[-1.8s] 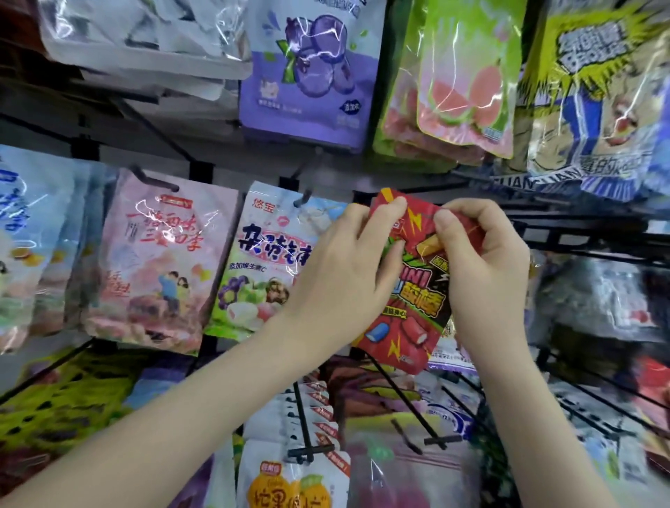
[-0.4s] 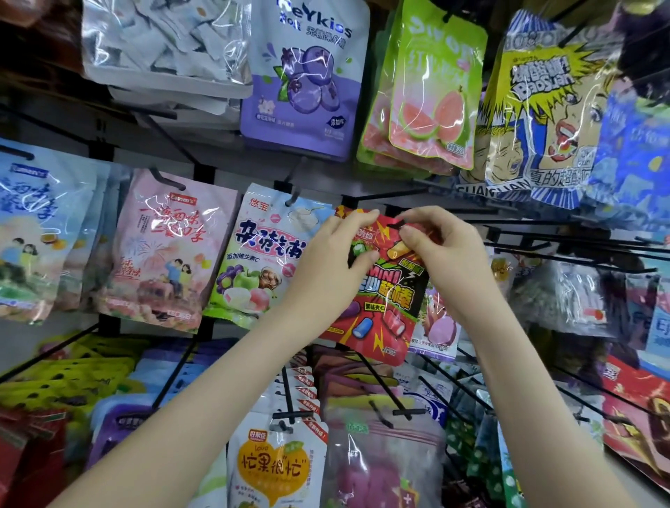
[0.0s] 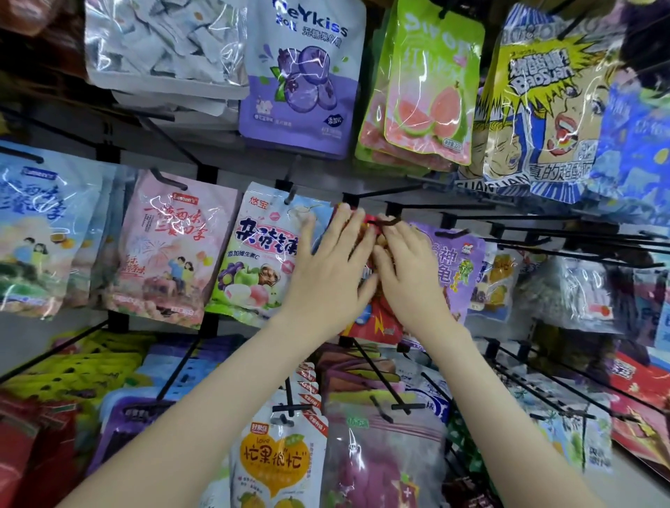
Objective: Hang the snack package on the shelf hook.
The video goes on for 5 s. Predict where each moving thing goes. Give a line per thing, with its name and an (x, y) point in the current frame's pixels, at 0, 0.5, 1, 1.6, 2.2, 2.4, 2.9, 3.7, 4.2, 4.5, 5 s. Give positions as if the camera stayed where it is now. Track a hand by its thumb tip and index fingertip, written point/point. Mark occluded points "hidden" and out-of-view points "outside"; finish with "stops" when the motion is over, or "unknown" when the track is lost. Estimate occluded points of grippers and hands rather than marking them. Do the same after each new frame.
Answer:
red MINI candy packet: (375, 283) (359, 269) stops
left hand: (370, 272)/(359, 236) (375, 314)/(367, 274) outside outside outside outside outside outside outside outside outside
right hand: (375, 246)/(376, 238) (400, 327)/(403, 281) outside outside outside outside outside outside outside outside unknown

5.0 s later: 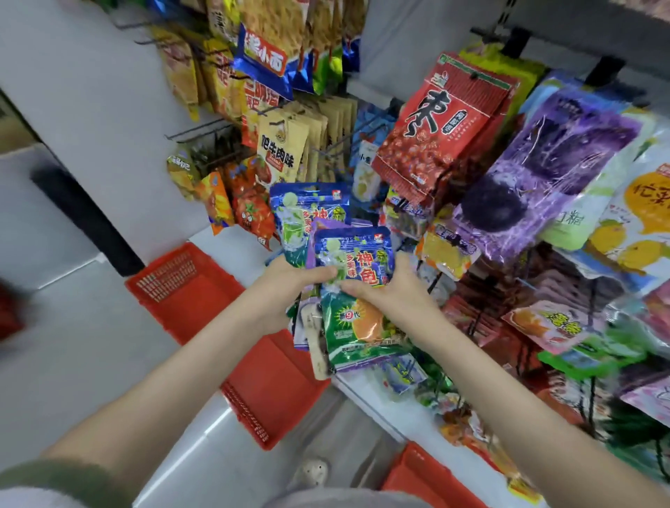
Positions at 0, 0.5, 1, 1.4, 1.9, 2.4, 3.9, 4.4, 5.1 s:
white milk cocoa beans packet: (316, 340) (313, 353) (340, 315) (450, 257) outside outside hidden outside hidden
blue-green turtle candy packet: (358, 296) (331, 300) (344, 242) (384, 183) outside outside outside outside outside
purple turtle candy packet: (322, 228) (305, 209) (281, 184) (336, 223) (603, 100) outside outside outside outside
blue-green turtle candy packet: (306, 222) (244, 272) (238, 204) (258, 142) outside outside outside outside outside
left hand: (349, 263)/(337, 258) (299, 294)/(304, 293) (320, 231)/(318, 241) (352, 176)/(351, 184) outside/(598, 5) outside outside outside outside
right hand: (340, 276)/(373, 257) (380, 303)/(372, 301) (394, 271)/(388, 241) (488, 207)/(474, 221) outside unknown

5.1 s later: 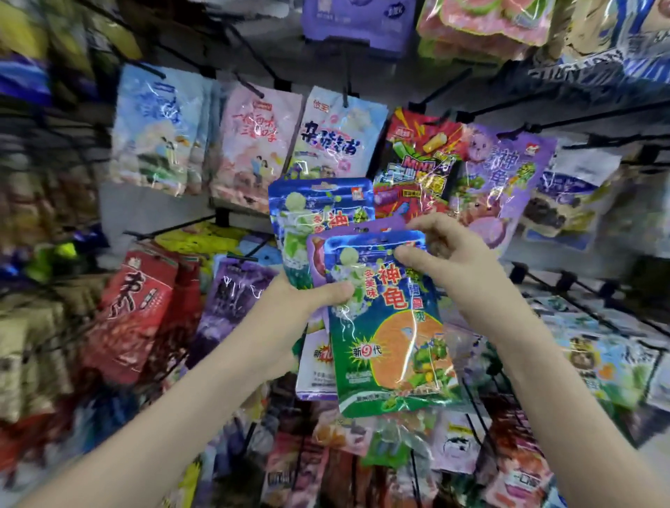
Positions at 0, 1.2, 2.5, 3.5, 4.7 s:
blue-green turtle candy packet: (389, 323) (386, 354) (499, 201) (501, 194) (494, 194)
purple turtle candy packet: (322, 319) (330, 327) (374, 208) (383, 212) (418, 223)
blue-green turtle candy packet: (319, 225) (318, 242) (331, 139) (346, 143) (377, 154)
left hand: (375, 280)/(330, 252) (342, 283)/(342, 276) (373, 183)/(359, 157) (370, 184)/(365, 161) (408, 196)/(398, 174)
right hand: (392, 251)/(402, 234) (376, 280)/(385, 272) (557, 148)/(549, 150) (535, 122)/(531, 120) (531, 134)/(538, 118)

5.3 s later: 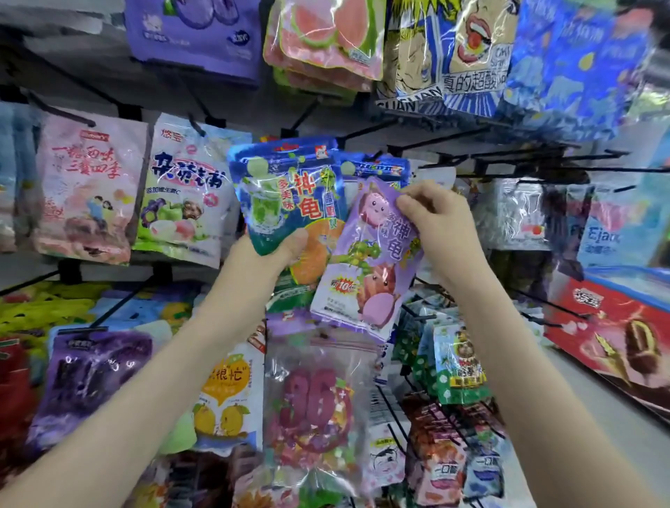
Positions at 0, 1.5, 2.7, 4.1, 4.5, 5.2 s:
purple turtle candy packet: (372, 260) (345, 200) (345, 200) (345, 200) hidden hidden
blue-green turtle candy packet: (296, 222) (209, 319) (268, 338) (303, 304) (362, 223) (355, 217)
purple turtle candy packet: (291, 323) (204, 423) (208, 298) hidden hidden hidden
left hand: (307, 226)/(308, 211) (216, 324)/(216, 291) (198, 304)/(202, 310) (303, 213)/(300, 230) (351, 172)/(351, 127) (336, 219)/(335, 174)
right hand: (397, 200)/(393, 205) (234, 259)/(246, 229) (292, 276)/(294, 274) (307, 217)/(302, 226) (382, 148)/(382, 154) (349, 199)/(368, 177)

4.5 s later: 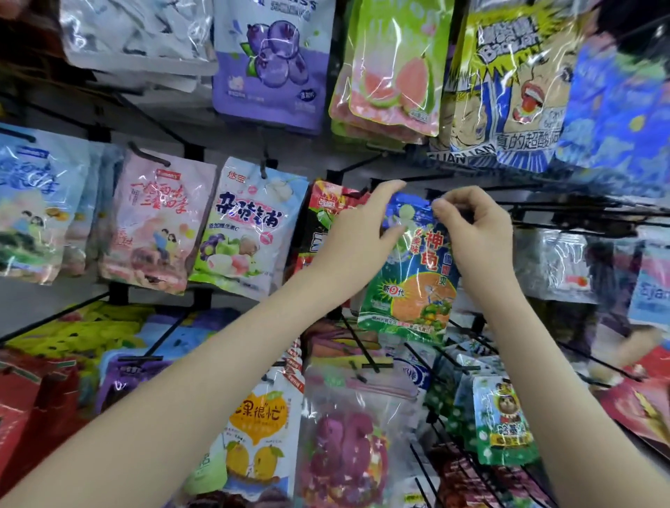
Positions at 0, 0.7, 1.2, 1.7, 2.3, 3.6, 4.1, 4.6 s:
blue-green turtle candy packet: (414, 270) (406, 263) (402, 253) (400, 259) stops
left hand: (405, 221)/(406, 178) (385, 263)/(383, 218) (382, 260)/(375, 221) (382, 301)/(385, 269) outside outside outside outside
right hand: (435, 199)/(435, 204) (398, 244)/(416, 223) (392, 252)/(399, 220) (403, 314)/(412, 281) outside outside outside outside

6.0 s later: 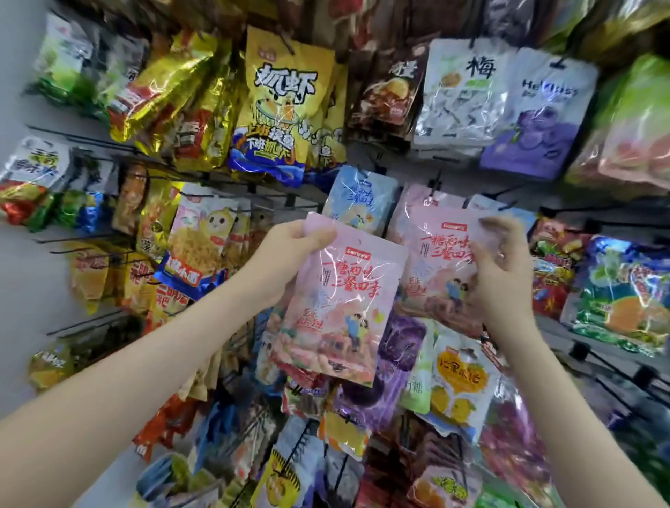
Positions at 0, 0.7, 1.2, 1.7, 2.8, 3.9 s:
pink candy pouch with couple picture: (448, 267) (432, 231) (417, 203) hidden hidden hidden
pink candy pouch with couple picture: (340, 301) (381, 257) (380, 259) (392, 232) (424, 241) hidden
left hand: (333, 231)/(340, 236) (376, 207)/(383, 210) (376, 203)/(383, 214) (396, 180)/(401, 193) (426, 209)/(427, 184) outside
right hand: (476, 243)/(479, 220) (452, 209)/(443, 188) (424, 200)/(420, 198) (414, 190)/(411, 194) (446, 196)/(455, 190) outside

